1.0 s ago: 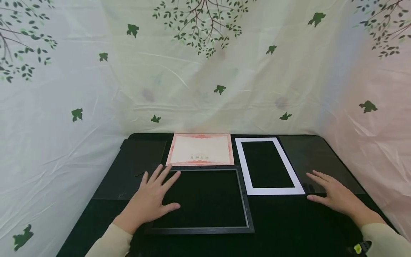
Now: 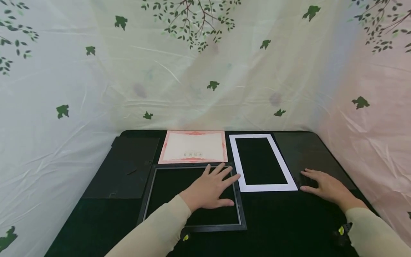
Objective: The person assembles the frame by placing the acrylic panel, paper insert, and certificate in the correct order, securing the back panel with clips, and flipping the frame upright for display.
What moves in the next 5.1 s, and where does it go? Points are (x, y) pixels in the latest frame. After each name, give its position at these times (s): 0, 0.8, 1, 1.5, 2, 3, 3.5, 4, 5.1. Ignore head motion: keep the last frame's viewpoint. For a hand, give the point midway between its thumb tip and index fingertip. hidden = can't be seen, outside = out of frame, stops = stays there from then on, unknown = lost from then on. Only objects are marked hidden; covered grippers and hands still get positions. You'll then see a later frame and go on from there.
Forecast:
clear acrylic panel: (311, 158) (310, 160) (304, 162) (292, 167) (288, 167) (268, 169) (245, 164) (234, 169) (235, 177)
left hand: (238, 189) (246, 191) (251, 186) (267, 177) (269, 179) (242, 167) (208, 151) (197, 147) (194, 151)
right hand: (301, 180) (297, 176) (287, 177) (272, 180) (270, 184) (292, 168) (289, 153) (283, 155) (274, 171)

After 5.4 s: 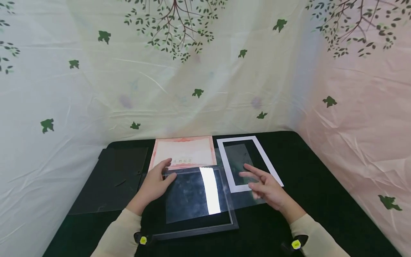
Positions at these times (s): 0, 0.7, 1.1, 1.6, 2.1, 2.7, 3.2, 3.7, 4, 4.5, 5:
clear acrylic panel: (212, 182) (190, 194) (187, 197) (185, 196) (184, 195) (183, 195) (183, 195) (184, 195) (184, 195) (186, 192) (187, 191)
left hand: (175, 166) (161, 182) (157, 184) (154, 190) (156, 195) (156, 197) (155, 197) (155, 197) (153, 199) (154, 200) (159, 197)
right hand: (247, 174) (227, 186) (222, 188) (217, 191) (216, 190) (214, 194) (218, 193) (220, 198) (221, 199) stops

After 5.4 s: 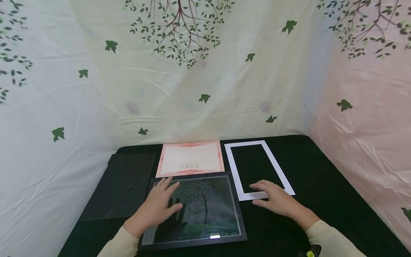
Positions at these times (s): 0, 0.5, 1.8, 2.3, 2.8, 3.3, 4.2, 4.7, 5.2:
white paper mat insert: (258, 168) (258, 168) (259, 169) (259, 164) (233, 168) (222, 166) (203, 159) (192, 151) (200, 154)
left hand: (182, 194) (238, 192) (253, 198) (247, 195) (217, 181) (196, 169) (182, 162) stops
right hand: (251, 195) (268, 194) (270, 194) (266, 193) (246, 198) (239, 201) (231, 182) (230, 161) (233, 161)

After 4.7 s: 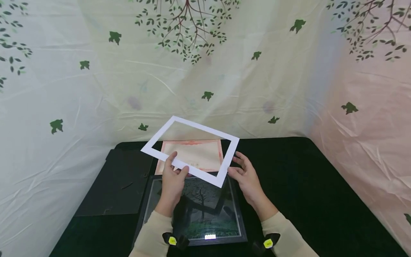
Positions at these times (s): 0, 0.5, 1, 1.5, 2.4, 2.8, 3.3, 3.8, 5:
white paper mat insert: (195, 148) (202, 152) (204, 158) (197, 164) (194, 184) (194, 191) (194, 197) (194, 200) (191, 205)
left hand: (183, 160) (184, 158) (157, 156) (157, 168) (157, 183) (159, 192) (160, 199) (159, 203) (156, 207)
right hand: (232, 160) (236, 160) (240, 159) (234, 163) (230, 176) (230, 181) (230, 185) (229, 187) (226, 191)

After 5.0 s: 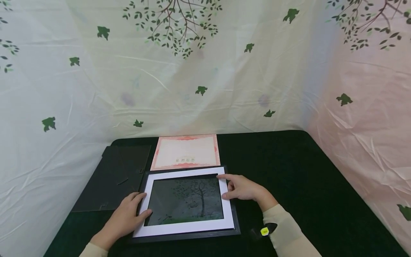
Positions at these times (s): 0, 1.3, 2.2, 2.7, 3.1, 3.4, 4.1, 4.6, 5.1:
left hand: (150, 203) (154, 205) (153, 207) (152, 180) (155, 155) (157, 154) (162, 160) (162, 160) (159, 155)
right hand: (220, 186) (222, 191) (221, 193) (225, 185) (227, 161) (222, 156) (217, 158) stops

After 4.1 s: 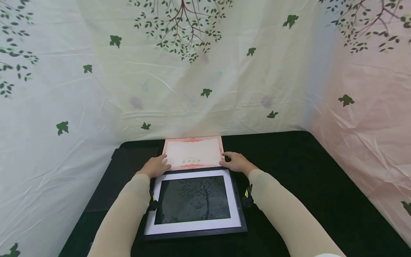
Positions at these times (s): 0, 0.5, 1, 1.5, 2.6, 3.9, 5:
red-bordered certificate: (193, 153) (194, 152) (193, 152) (194, 147) (192, 149) (205, 150) (208, 145)
left hand: (169, 160) (169, 160) (167, 156) (171, 151) (176, 154) (177, 156) (169, 150)
right hand: (222, 158) (220, 159) (222, 159) (222, 155) (222, 155) (238, 152) (245, 147)

